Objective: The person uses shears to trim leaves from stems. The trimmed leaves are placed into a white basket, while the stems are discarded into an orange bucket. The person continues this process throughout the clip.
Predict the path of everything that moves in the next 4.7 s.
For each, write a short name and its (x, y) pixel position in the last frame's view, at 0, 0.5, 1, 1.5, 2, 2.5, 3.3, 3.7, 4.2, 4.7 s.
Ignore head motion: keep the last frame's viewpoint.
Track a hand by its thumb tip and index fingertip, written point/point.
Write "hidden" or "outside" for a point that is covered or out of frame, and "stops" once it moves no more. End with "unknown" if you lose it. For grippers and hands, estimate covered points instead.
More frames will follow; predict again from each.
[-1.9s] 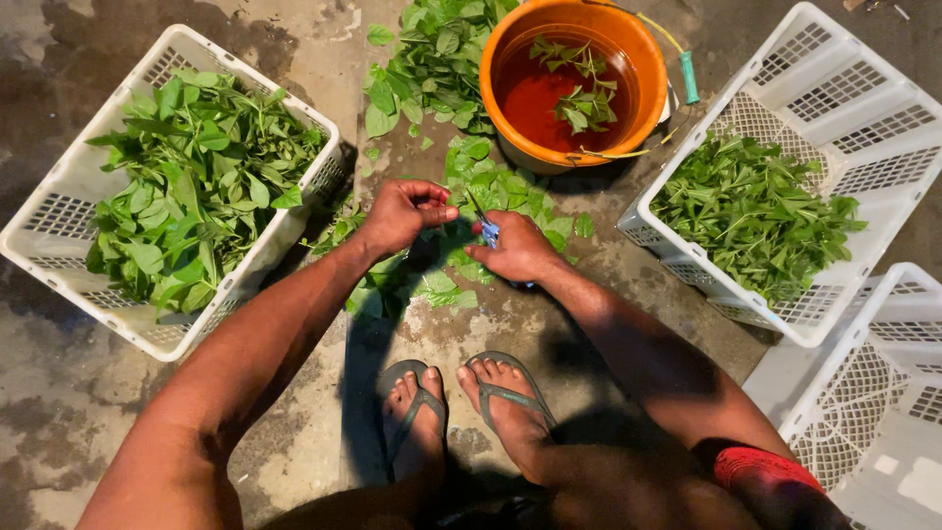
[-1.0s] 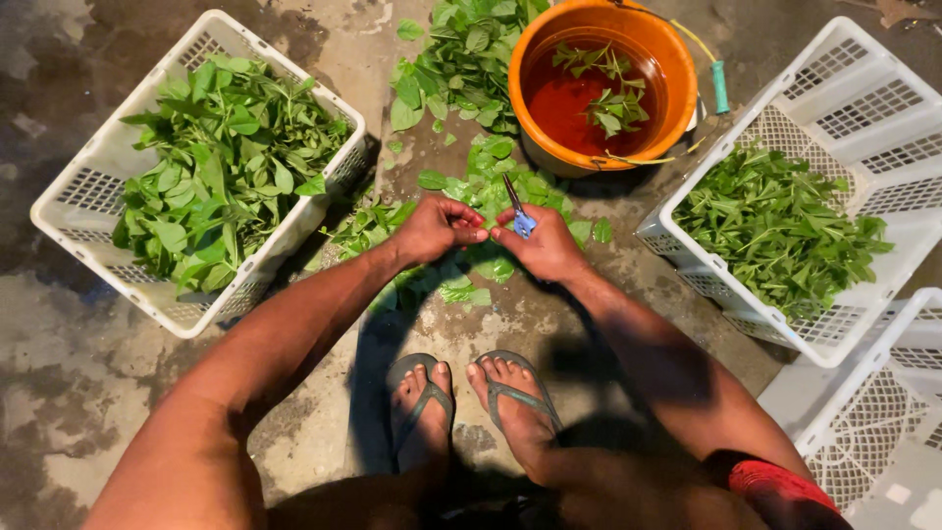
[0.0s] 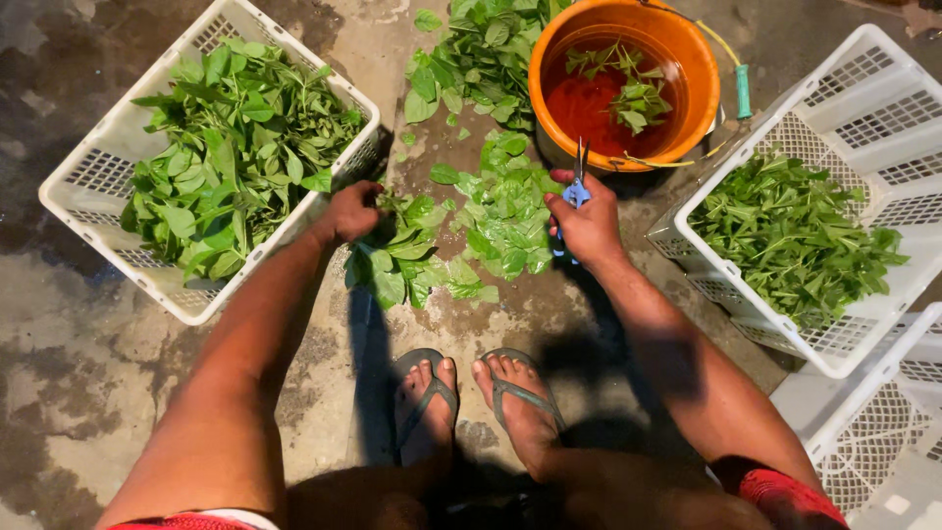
blue-handled shears: (577, 193) (542, 218) (525, 234) (519, 241) (533, 220) (550, 215) (557, 213) (570, 181) (644, 149) (565, 200)
leafy green sprig: (395, 209) (449, 208) (442, 225) (487, 195) (525, 184) (516, 194) (516, 212) (526, 193) (629, 138) hidden
left hand: (382, 208)/(380, 188) (434, 202)/(437, 194) (423, 217)/(420, 209) (457, 187)/(456, 180) (500, 181)/(497, 175) (497, 187)/(496, 180) (499, 202)/(498, 194) (493, 192)/(493, 182) (437, 221)/(456, 220) (422, 211)/(419, 202)
right hand: (547, 197)/(552, 177) (516, 228)/(516, 217) (505, 246)/(508, 234) (501, 255)/(505, 239) (508, 231)/(523, 210) (530, 231)/(550, 208) (540, 226)/(541, 209) (539, 184)/(548, 185) (614, 144)/(636, 120) (542, 205)/(546, 194)

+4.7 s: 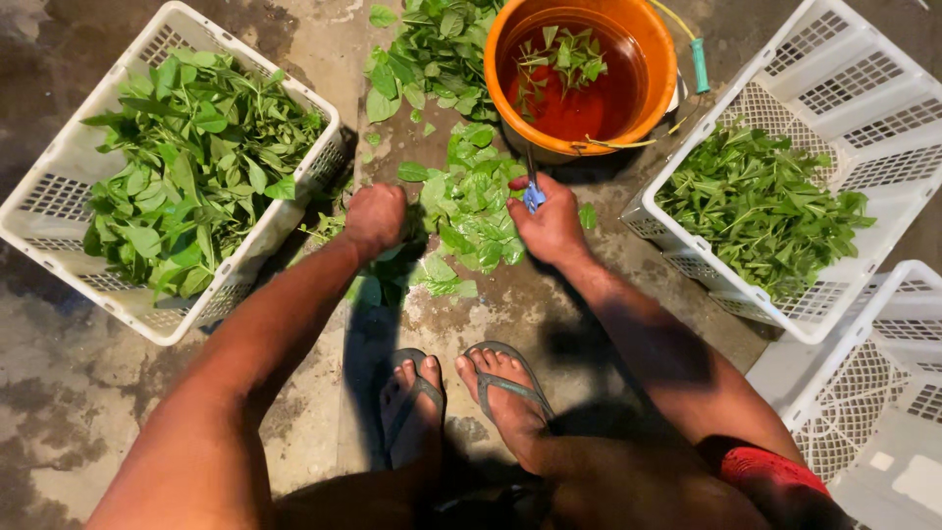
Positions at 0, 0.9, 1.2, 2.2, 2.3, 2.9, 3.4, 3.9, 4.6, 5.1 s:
blue-handled shears: (533, 194) (504, 203) (504, 200) (517, 237) (513, 242) (533, 218) (541, 230) (538, 218) (515, 203) (620, 122)
leafy green sprig: (409, 224) (445, 194) (458, 184) (472, 205) (476, 207) (489, 207) (484, 222) (485, 218) (475, 212) (575, 106)
left hand: (393, 217)/(390, 207) (425, 182)/(429, 178) (437, 175)/(442, 174) (456, 175)/(460, 178) (460, 179)/(464, 181) (466, 192)/(467, 187) (465, 202)/(467, 197) (464, 200)/(462, 194) (474, 192)/(474, 191) (414, 212)/(410, 214)
right hand: (510, 201)/(514, 190) (474, 207)/(473, 205) (474, 211)/(479, 210) (501, 259)/(503, 236) (501, 268)/(495, 240) (519, 245)/(519, 214) (537, 263)/(533, 237) (521, 247)/(529, 231) (487, 213)/(490, 208) (585, 121)/(593, 108)

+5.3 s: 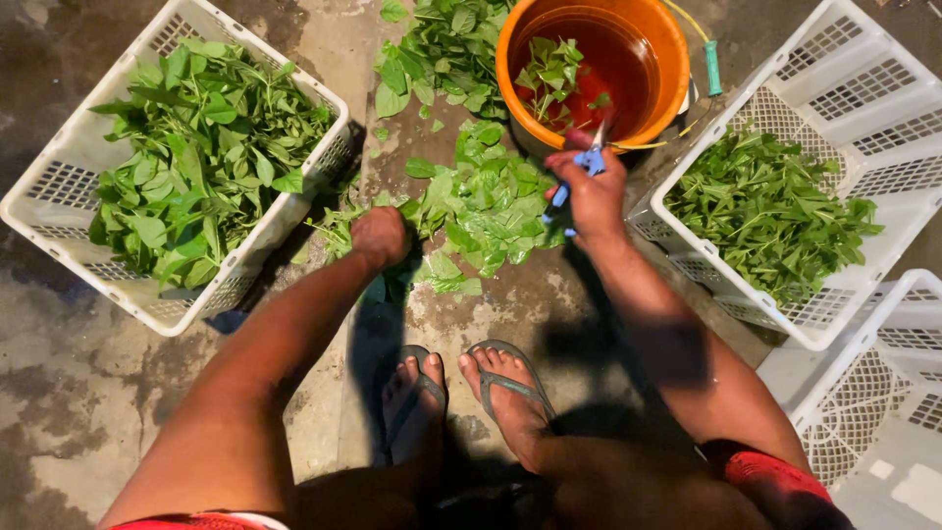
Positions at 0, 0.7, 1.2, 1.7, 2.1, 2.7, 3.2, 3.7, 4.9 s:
blue-handled shears: (590, 160) (534, 211) (515, 225) (517, 200) (518, 201) (516, 220) (530, 206) (519, 219) (616, 140)
long-stemmed leafy sprig: hidden (406, 210) (451, 150) (487, 167) (487, 179) (484, 197) (489, 191) (487, 190) (597, 119)
left hand: (409, 231)/(391, 222) (401, 222)/(387, 221) (428, 179)/(410, 176) (453, 191)/(430, 193) (444, 198)/(436, 195) (452, 189)/(433, 192) (465, 192)/(445, 188) (459, 198)/(445, 194) (442, 213)/(447, 201)
right hand: (558, 162)/(570, 134) (508, 219)/(509, 199) (495, 238)/(499, 224) (495, 224)/(501, 197) (497, 222)/(507, 197) (500, 249)/(512, 228) (514, 233)/(522, 216) (511, 251)/(513, 225) (587, 128)/(586, 124)

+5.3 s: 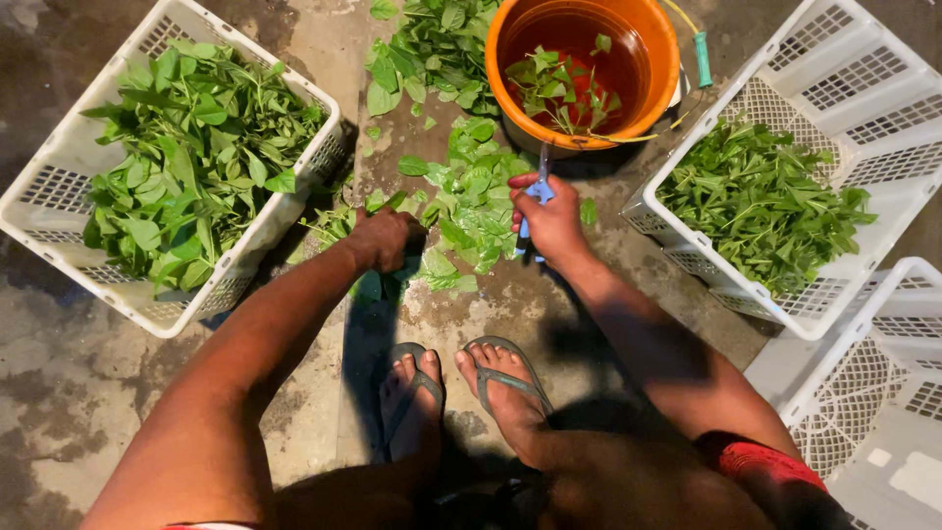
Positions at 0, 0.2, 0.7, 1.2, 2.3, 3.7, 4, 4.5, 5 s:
blue-handled shears: (540, 190) (517, 207) (515, 203) (528, 182) (519, 216) (518, 205) (529, 203) (518, 216) (525, 175)
leafy green sprig: hidden (438, 223) (474, 208) (473, 197) (476, 180) (479, 191) (473, 188) (476, 205) (486, 194)
left hand: (396, 260)/(425, 233) (418, 241)/(438, 218) (461, 216)/(471, 200) (461, 177)/(472, 158) (458, 177)/(455, 167) (465, 200)/(465, 189) (451, 198)/(460, 187) (448, 222)/(463, 208) (466, 207)/(469, 196)
right hand: (513, 194)/(512, 185) (492, 216)/(492, 210) (490, 212)/(490, 209) (503, 193)/(500, 192) (502, 233)/(500, 219) (504, 232)/(511, 208) (515, 221)/(522, 212) (526, 232)/(525, 221) (499, 188)/(504, 184)

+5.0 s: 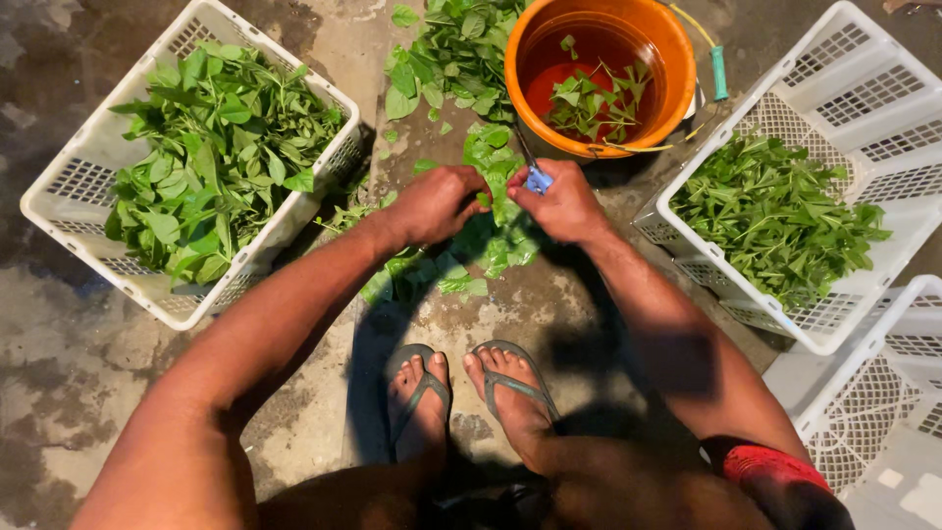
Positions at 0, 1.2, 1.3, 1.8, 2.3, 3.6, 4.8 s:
blue-handled shears: (537, 180) (533, 227) (525, 231) (509, 214) (517, 233) (621, 152) (513, 201)
leafy green sprig: hidden (469, 202) (464, 189) (472, 188) (477, 197) (599, 117) hidden
left hand: (477, 209)/(481, 199) (449, 201)/(445, 191) (439, 183)/(437, 178) (448, 153)/(443, 174) (458, 156)/(454, 182) (364, 198)/(367, 183) (453, 140)/(461, 149)
right hand: (511, 191)/(515, 188) (513, 239)/(517, 228) (506, 245)/(509, 233) (487, 234)/(486, 216) (504, 259)/(496, 229) (593, 151)/(595, 139) (489, 212)/(501, 187)

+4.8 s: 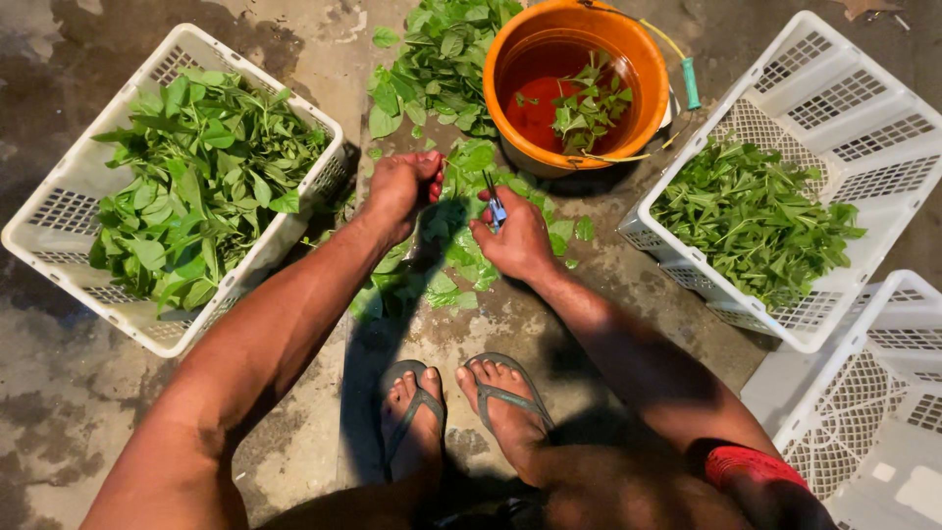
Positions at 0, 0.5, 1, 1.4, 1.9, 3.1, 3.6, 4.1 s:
blue-handled shears: (496, 212) (509, 219) (500, 231) (518, 185) (615, 144) (506, 216) (522, 211) (525, 218)
small green sprig: (462, 174) (462, 181) (463, 187) (471, 182) (590, 127) hidden hidden hidden
broad-leaved green sprig: hidden hidden hidden hidden (356, 241) (475, 199) (466, 192) (469, 216)
left hand: (435, 155)/(444, 163) (441, 162)/(446, 171) (448, 167)/(452, 176) (450, 168)/(453, 176) (348, 222)/(359, 214) (440, 199)/(447, 190) (433, 202)/(443, 203) (440, 212)/(450, 211)
right hand: (473, 224)/(484, 199) (491, 237)/(499, 223) (493, 247)/(502, 237) (488, 190)/(494, 187) (588, 139)/(603, 119) (500, 236)/(499, 221) (518, 230)/(516, 197) (522, 231)/(526, 220)

